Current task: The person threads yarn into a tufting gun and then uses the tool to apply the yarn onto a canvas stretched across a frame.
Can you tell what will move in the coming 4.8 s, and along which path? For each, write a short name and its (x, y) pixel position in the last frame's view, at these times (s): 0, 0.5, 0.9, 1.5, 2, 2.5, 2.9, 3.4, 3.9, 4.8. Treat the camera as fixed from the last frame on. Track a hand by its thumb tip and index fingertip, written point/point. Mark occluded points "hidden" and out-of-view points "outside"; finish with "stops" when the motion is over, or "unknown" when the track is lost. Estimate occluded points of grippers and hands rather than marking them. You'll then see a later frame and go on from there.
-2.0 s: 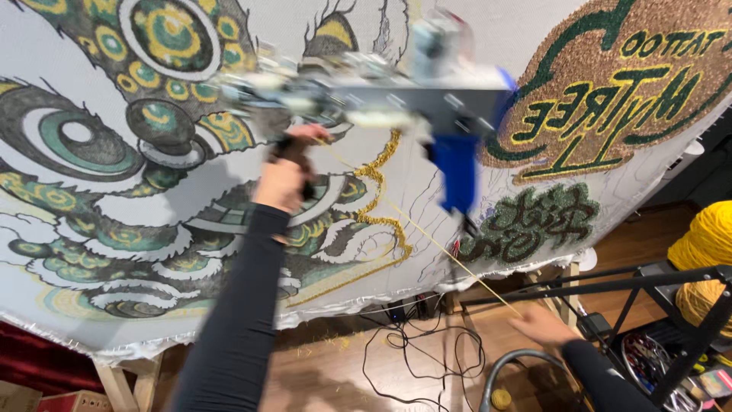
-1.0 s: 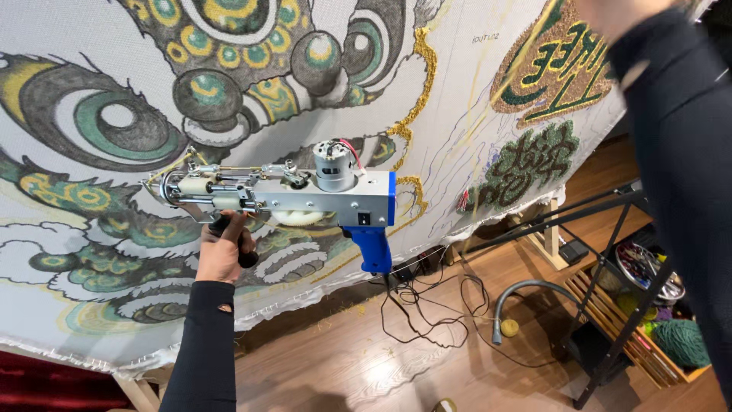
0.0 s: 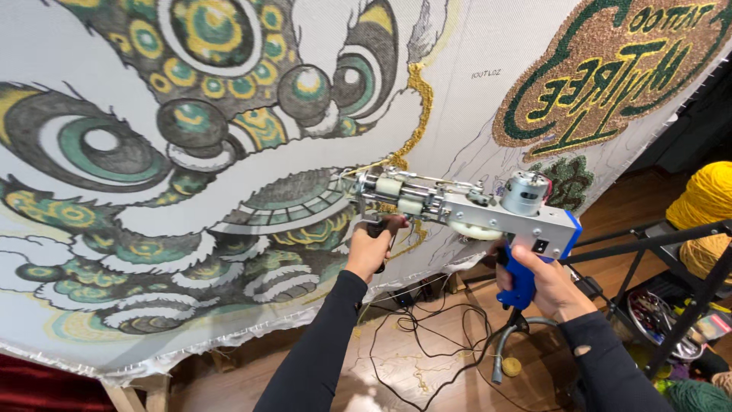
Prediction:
silver and blue tufting gun: (475, 217) (519, 221) (488, 256) (473, 259) (473, 259) (450, 248) (446, 243) stops
yellow yarn strand: (377, 164) (433, 165) (434, 198) (430, 203) (429, 201) hidden hidden hidden hidden hidden
left hand: (396, 222)/(400, 224) (452, 214)/(451, 223) (438, 240)/(428, 240) (429, 241)/(419, 244) (427, 239)/(417, 242) (406, 223)/(392, 230) (401, 217)/(389, 219) (400, 212)/(387, 219) (401, 210)/(389, 215) (399, 204)/(389, 206)
right hand: (514, 252)/(494, 251) (544, 252)/(527, 256) (501, 289)/(502, 289) (480, 293)/(480, 298) (475, 290)/(476, 291) (453, 276)/(459, 274) (445, 275)/(449, 274) (443, 272)/(448, 272) (444, 273)/(445, 277) (441, 271)/(441, 273)

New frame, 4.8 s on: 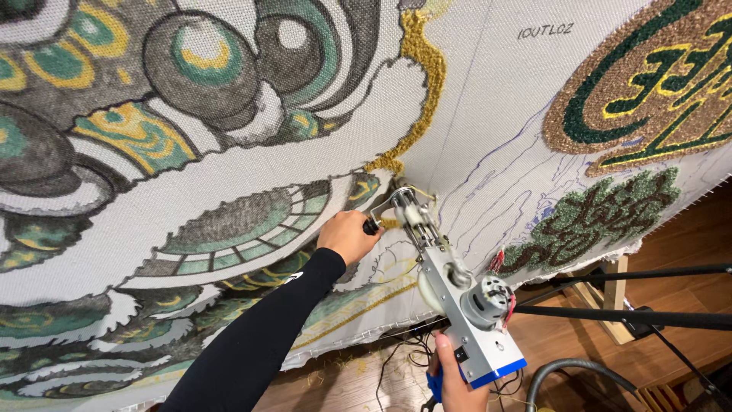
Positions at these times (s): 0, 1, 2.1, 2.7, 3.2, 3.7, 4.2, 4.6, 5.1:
silver and blue tufting gun: (453, 286) (449, 281) (451, 271) (519, 312) (527, 333) (508, 334) (498, 327) (492, 320) (464, 293)
yellow yarn strand: hidden hidden hidden (444, 200) (455, 217) (437, 227) (433, 226) (429, 220) hidden
left hand: (382, 231)/(368, 232) (384, 223)/(366, 230) (383, 215)/(365, 224) (445, 264)/(441, 253) (450, 285)/(453, 281) (439, 287)/(435, 272) (438, 284)/(432, 273) (432, 278)/(426, 270) (410, 250)/(395, 259)
right hand: (440, 339)/(440, 339) (436, 341)/(451, 327) (440, 334)/(455, 325) (523, 380)/(520, 351) (538, 403)/(514, 370) (513, 396)/(520, 375) (507, 388)/(508, 367) (494, 376)/(493, 364) (460, 346)/(462, 342)

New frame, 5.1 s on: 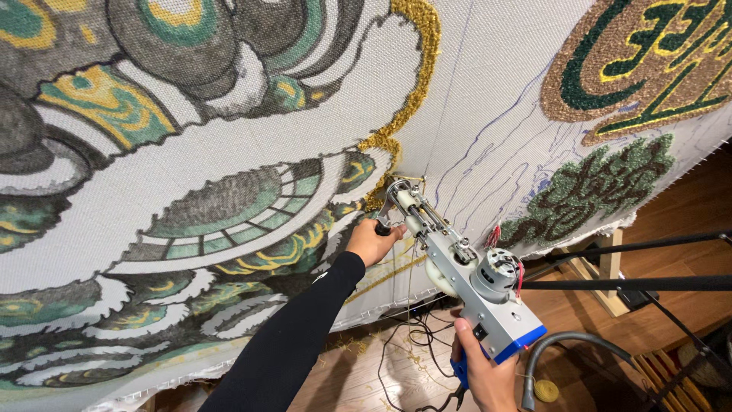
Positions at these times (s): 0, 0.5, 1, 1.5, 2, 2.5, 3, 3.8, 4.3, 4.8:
silver and blue tufting gun: (461, 271) (459, 271) (459, 267) (458, 265) (449, 262) (457, 258) (457, 256) (457, 244) (443, 235) (444, 238)
left hand: (404, 231)/(389, 241) (399, 229)/(388, 238) (399, 221)/(387, 232) (396, 217)/(380, 229) (397, 213)/(380, 226) (397, 209)/(372, 223) (397, 203)/(374, 218) (401, 195)/(380, 207) (394, 195)/(387, 205) (392, 194)/(388, 199)
right hand: (458, 324)/(460, 319) (451, 319)/(454, 325) (450, 318)/(449, 318) (452, 314)/(445, 318) (443, 321)/(451, 317) (446, 316)/(451, 311) (447, 311)/(450, 314) (452, 308)/(461, 301) (458, 307)/(470, 287) (479, 312)/(486, 277)

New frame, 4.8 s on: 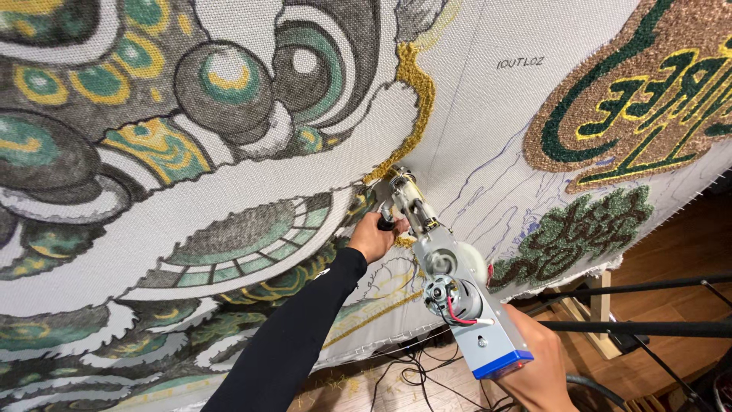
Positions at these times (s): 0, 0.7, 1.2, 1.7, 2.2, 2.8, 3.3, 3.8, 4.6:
silver and blue tufting gun: (448, 270) (448, 270) (453, 270) (545, 299) (584, 327) (524, 338) (541, 339) (542, 341) (523, 333)
yellow yarn strand: hidden hidden hidden (439, 205) (489, 217) (445, 244) (462, 242) (461, 243) (445, 241)
left hand: (399, 227)/(395, 231) (385, 212)/(387, 216) (389, 218)/(396, 219) (461, 263)/(439, 250) (496, 284)/(492, 287) (452, 303)/(453, 297) (408, 243)/(416, 243) (417, 252)/(419, 252) (457, 304)/(447, 292)
right hand: (482, 341)/(488, 308) (497, 339)/(505, 298) (511, 343)/(514, 302) (577, 355)/(589, 324) (616, 400)/(589, 361) (555, 400)/(553, 370) (568, 406)/(564, 368) (565, 407)/(556, 373) (546, 402)/(532, 370)

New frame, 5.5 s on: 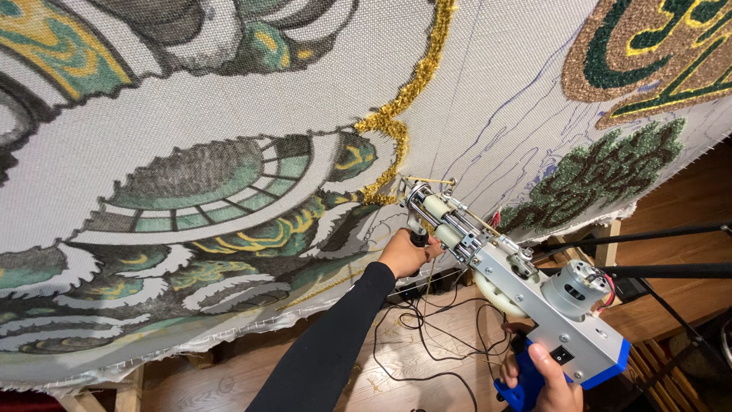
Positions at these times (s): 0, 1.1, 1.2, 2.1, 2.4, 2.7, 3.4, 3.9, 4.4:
silver and blue tufting gun: (512, 280) (467, 250) (466, 250) (462, 247) (465, 248) (457, 250) (459, 247) (467, 241) (470, 235)
left hand: (442, 249)/(432, 249) (392, 209)/(377, 221) (388, 208)/(374, 219) (382, 197)/(369, 205) (381, 197)/(364, 203) (373, 198)/(361, 202) (378, 193)/(366, 195) (380, 187)/(369, 190) (383, 180)/(369, 183)
right hand: (536, 348)/(522, 320) (472, 311)/(476, 307) (469, 310)/(472, 311) (456, 304)/(456, 305) (461, 304)/(448, 297) (462, 305)/(435, 308) (446, 310)/(451, 306) (457, 306)/(457, 303) (459, 305)/(474, 290)

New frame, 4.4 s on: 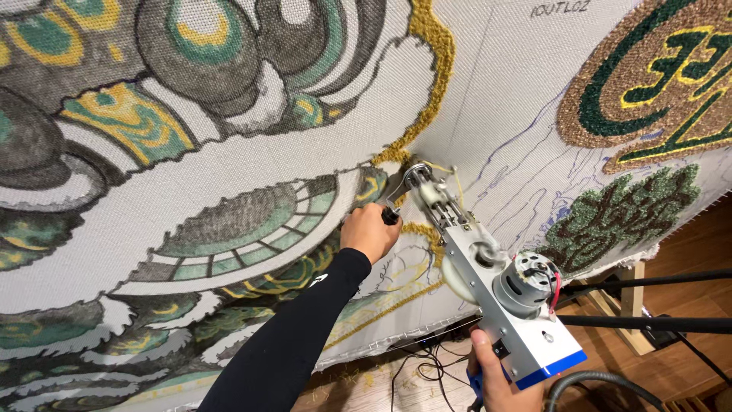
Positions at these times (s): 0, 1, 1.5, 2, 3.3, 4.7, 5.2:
silver and blue tufting gun: (483, 270) (548, 282) (599, 320) (537, 315) (486, 283) (560, 321) (538, 324)
yellow yarn strand: hidden (453, 168) (505, 197) (450, 219) (430, 191) (468, 213) (450, 221)
left hand: (400, 219)/(387, 221) (467, 241)/(459, 237) (504, 272)/(502, 270) (460, 287)/(464, 291) (426, 243)/(412, 257) (476, 275)/(472, 272) (462, 286)/(460, 282)
right hand: (476, 337)/(490, 323) (562, 362)/(560, 328) (633, 403)/(583, 363) (570, 384)/(563, 361) (486, 343)/(491, 343) (595, 398)/(555, 367) (572, 393)/(539, 370)

